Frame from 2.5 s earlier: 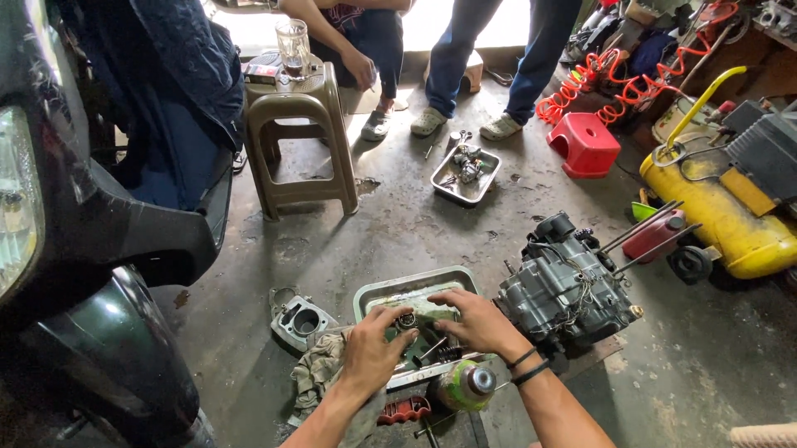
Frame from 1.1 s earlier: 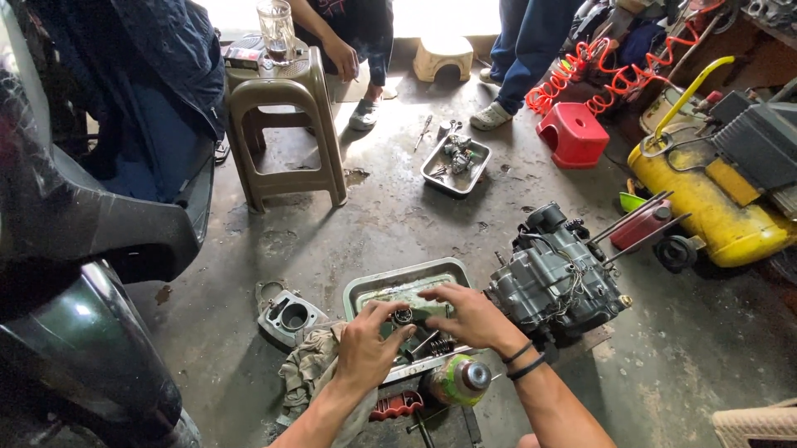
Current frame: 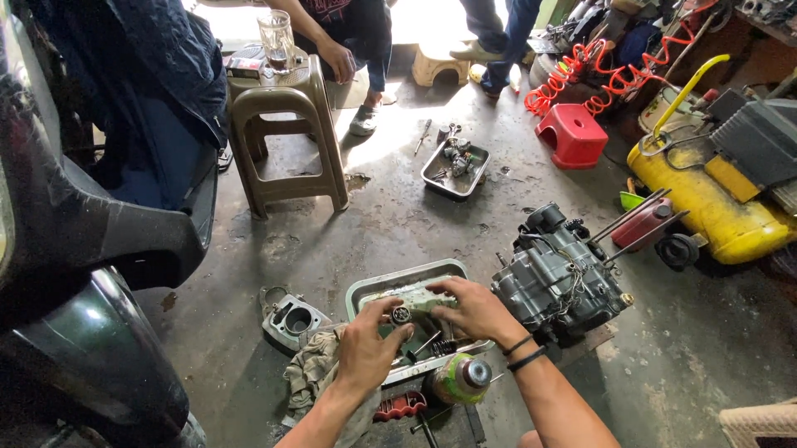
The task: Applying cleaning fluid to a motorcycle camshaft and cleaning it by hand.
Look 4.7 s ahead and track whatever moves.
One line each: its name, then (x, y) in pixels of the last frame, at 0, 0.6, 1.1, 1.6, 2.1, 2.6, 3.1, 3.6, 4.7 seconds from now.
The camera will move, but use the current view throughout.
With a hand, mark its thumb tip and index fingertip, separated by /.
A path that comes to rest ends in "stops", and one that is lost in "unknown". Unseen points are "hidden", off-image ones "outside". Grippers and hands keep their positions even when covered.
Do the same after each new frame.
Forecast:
right hand: (432, 312)/(426, 289) (415, 336)/(409, 296) (419, 334)/(416, 294) (424, 313)/(419, 291) (427, 308)/(422, 288) (421, 320)/(419, 293) (414, 351)/(404, 303) (412, 358)/(402, 307) (422, 321)/(417, 294)

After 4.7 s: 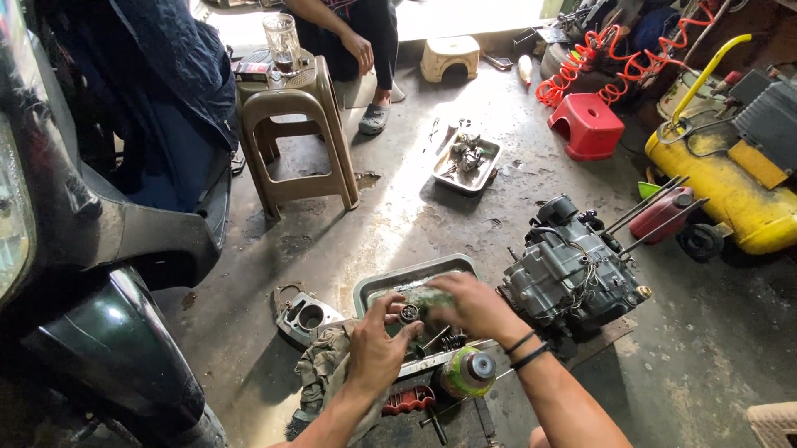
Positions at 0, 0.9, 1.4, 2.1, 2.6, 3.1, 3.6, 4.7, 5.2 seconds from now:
right hand: (429, 316)/(424, 289) (427, 352)/(413, 294) (439, 324)/(430, 286) (427, 346)/(417, 296) (430, 341)/(422, 291) (428, 340)/(421, 289) (428, 352)/(415, 294) (436, 326)/(436, 275) (434, 333)/(430, 283)

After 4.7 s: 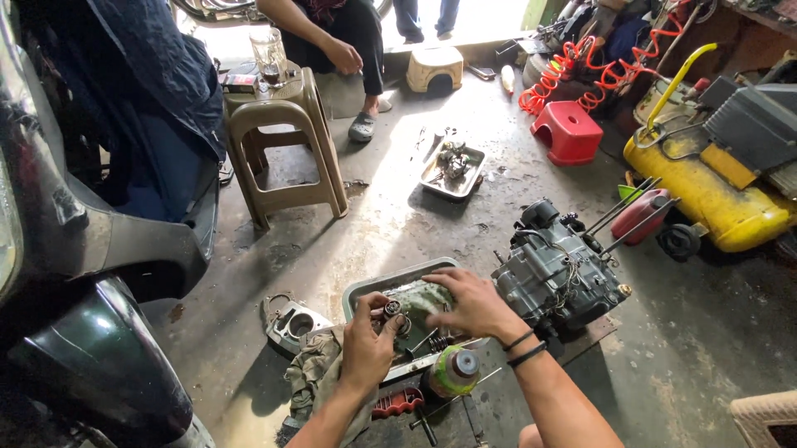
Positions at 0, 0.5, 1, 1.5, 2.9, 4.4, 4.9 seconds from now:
plastic bottle with green label: (452, 372) (452, 372) (452, 372) (452, 372) (450, 371) (450, 332) (456, 322)
right hand: (423, 327)/(422, 278) (421, 334)/(416, 286) (422, 325)/(417, 289) (425, 317)/(424, 284) (458, 406)/(429, 358) (444, 360)/(451, 310) (450, 352)/(455, 302)

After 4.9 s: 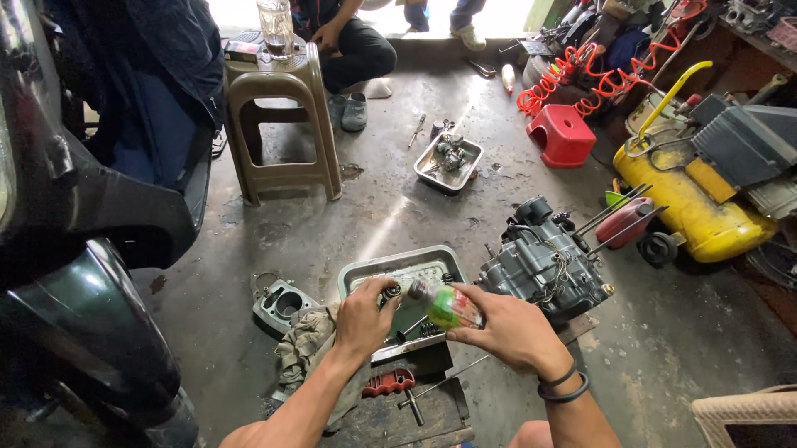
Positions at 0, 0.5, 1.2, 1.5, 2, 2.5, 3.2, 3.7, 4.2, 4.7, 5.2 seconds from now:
metal camshaft with bearings: (390, 295) (390, 294) (391, 294) (394, 295) (393, 290) (391, 288) (396, 290) (401, 289) stops
plastic bottle with green label: (451, 307) (437, 338) (435, 351) (445, 351) stops
left hand: (401, 300)/(396, 284) (400, 299)/(392, 291) (400, 298)/(396, 285) (400, 299)/(391, 287) (402, 297)/(394, 272) (394, 291)/(388, 266) (394, 301)/(390, 266) (372, 293)/(373, 274) (394, 283)/(384, 274) (406, 293)/(398, 281) (407, 291)/(395, 271)
right hand: (447, 334)/(453, 287) (438, 370)/(429, 328) (446, 380)/(418, 331) (480, 332)/(423, 300) (407, 318)/(400, 281) (390, 302)/(388, 275) (398, 300)/(393, 279) (405, 303)/(401, 252) stops

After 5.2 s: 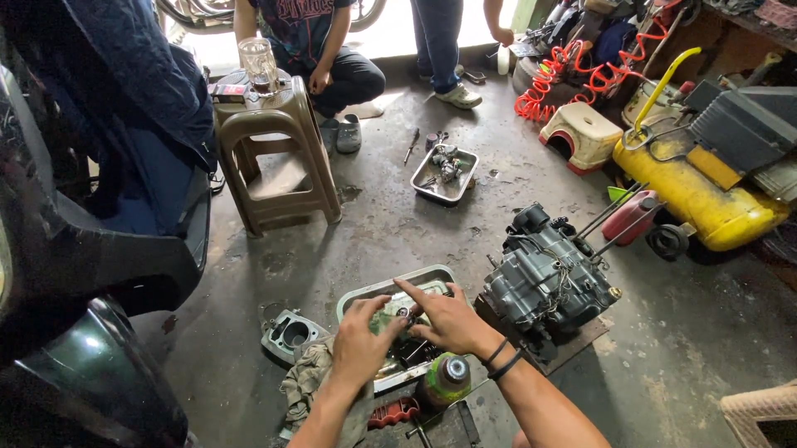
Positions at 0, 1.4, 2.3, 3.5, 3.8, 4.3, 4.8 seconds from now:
metal camshaft with bearings: (403, 316) (405, 314) (405, 320) (404, 314) (403, 315) (406, 311) (415, 296)
left hand: (405, 319)/(392, 299) (402, 320)/(397, 306) (412, 329)/(411, 312) (412, 325)/(395, 302) (417, 326)/(399, 302) stops
right hand: (407, 332)/(397, 278) (409, 329)/(399, 277) (414, 328)/(397, 277) (410, 327)/(401, 275) (413, 329)/(398, 275) (411, 325)/(402, 272) (413, 308)/(412, 288)

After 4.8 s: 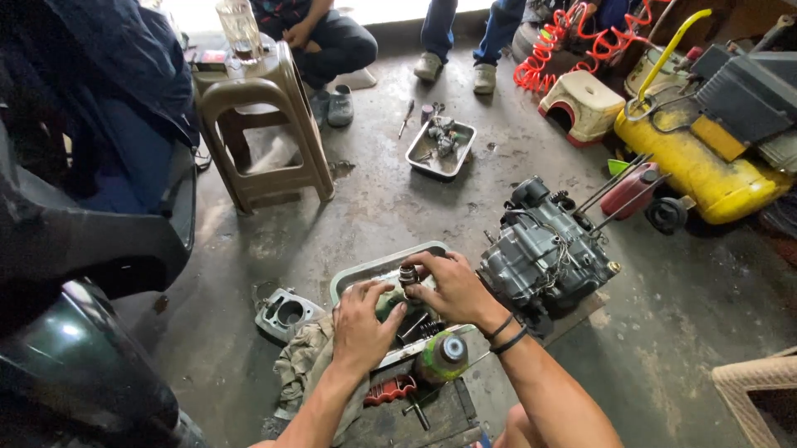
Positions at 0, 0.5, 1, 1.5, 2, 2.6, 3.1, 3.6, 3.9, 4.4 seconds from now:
metal camshaft with bearings: (408, 276) (413, 273) (398, 287) (386, 286) (381, 292) (387, 301) (396, 312) (395, 313) (393, 312) (392, 305)
plastic bottle with green label: (442, 357) (442, 357) (442, 357) (442, 357) (439, 358) (455, 309) (455, 323) (453, 323) (452, 327) (455, 302)
left hand: (405, 306)/(394, 286) (405, 313)/(393, 290) (406, 317)/(391, 295) (400, 304)/(387, 291) (386, 298)/(368, 284) (393, 316)/(384, 293) (393, 332)/(395, 303) (393, 332)/(395, 303) (394, 331)/(395, 304) (407, 322)/(393, 298)
right hand: (406, 289)/(405, 268) (410, 287)/(411, 257) (395, 304)/(401, 270) (400, 310)/(391, 271) (443, 394)/(415, 337) (449, 343)/(449, 286) (454, 354)/(455, 297) (452, 354)/(454, 297) (451, 358)/(455, 300) (452, 335)/(456, 278)

